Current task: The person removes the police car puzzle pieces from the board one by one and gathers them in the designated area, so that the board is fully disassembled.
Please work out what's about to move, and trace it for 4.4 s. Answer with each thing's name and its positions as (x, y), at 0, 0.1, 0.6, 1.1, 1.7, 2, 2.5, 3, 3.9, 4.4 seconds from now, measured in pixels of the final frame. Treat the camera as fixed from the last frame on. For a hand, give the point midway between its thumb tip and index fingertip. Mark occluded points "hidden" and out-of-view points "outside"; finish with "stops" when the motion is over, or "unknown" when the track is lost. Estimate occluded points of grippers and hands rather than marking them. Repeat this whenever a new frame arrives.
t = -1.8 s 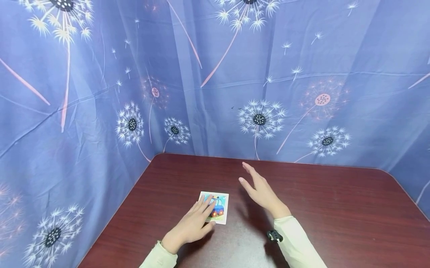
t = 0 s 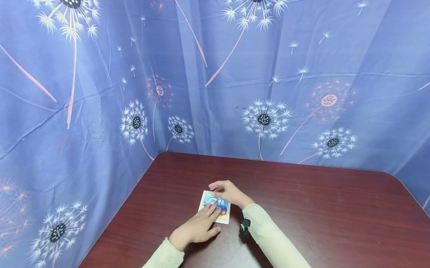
light blue corner puzzle piece: (208, 196) (208, 196) (208, 196) (209, 196) (208, 195) (209, 196) (209, 196) (209, 195) (210, 192) (222, 189)
right hand: (213, 191) (213, 192) (212, 195) (210, 198) (210, 198) (210, 198) (210, 197) (211, 196) (213, 189) (224, 186)

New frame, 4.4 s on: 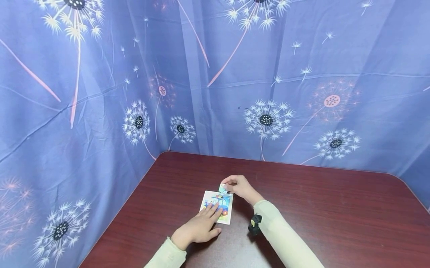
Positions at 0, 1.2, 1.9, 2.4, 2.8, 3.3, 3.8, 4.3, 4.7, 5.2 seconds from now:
light blue corner puzzle piece: (223, 189) (249, 193) stops
right hand: (225, 186) (251, 191) (252, 192) (251, 192) (249, 189) (233, 187) (221, 194) stops

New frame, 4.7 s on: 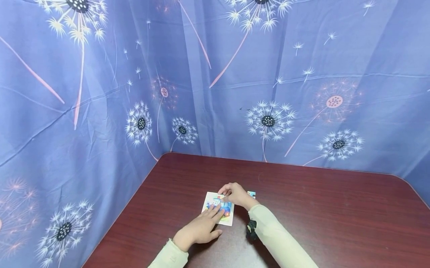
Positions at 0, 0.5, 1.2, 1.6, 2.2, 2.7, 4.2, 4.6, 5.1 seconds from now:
puzzle piece with police siren: (220, 197) (220, 196) (223, 193) (230, 191) (248, 191) (260, 193) (265, 196) stops
right hand: (222, 198) (222, 196) (226, 190) (233, 188) (252, 188) (264, 190) (269, 194) (269, 194) (260, 189)

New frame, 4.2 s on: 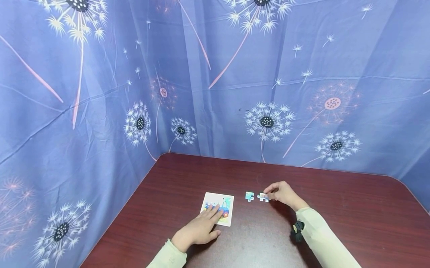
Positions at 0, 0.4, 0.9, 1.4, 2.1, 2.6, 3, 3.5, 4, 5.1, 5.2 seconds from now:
turquoise corner puzzle piece: (228, 200) (228, 200) (228, 200) (228, 200) (228, 200) (228, 201) (228, 201) (228, 200) (229, 197) (250, 190) (252, 190)
right hand: (268, 195) (267, 194) (259, 190) (243, 187) (228, 198) (228, 201) (227, 202) (228, 199) (230, 195) (251, 187) (253, 187)

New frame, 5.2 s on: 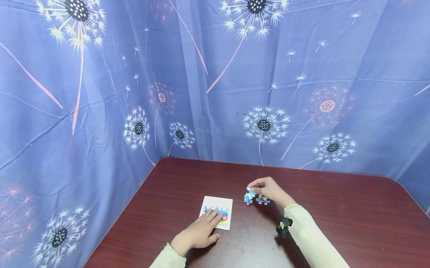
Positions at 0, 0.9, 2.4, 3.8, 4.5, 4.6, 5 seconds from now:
turquoise corner puzzle piece: (251, 192) (273, 197) (278, 203) stops
right hand: (252, 190) (274, 193) (280, 200) (267, 192) (236, 194) (232, 195) (220, 200)

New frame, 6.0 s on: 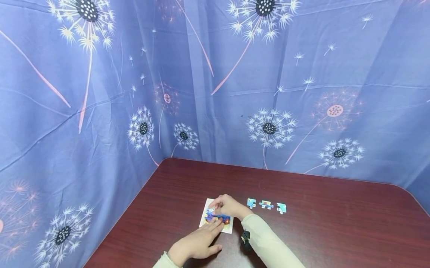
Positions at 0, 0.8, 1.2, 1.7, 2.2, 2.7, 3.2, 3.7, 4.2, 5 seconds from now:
blue and white edge puzzle piece: (210, 211) (210, 211) (210, 211) (210, 211) (210, 211) (212, 210) (216, 205) (226, 199) (238, 200) (249, 210)
right hand: (213, 211) (213, 210) (213, 209) (214, 209) (212, 208) (214, 206) (217, 201) (227, 197) (241, 198) (253, 208)

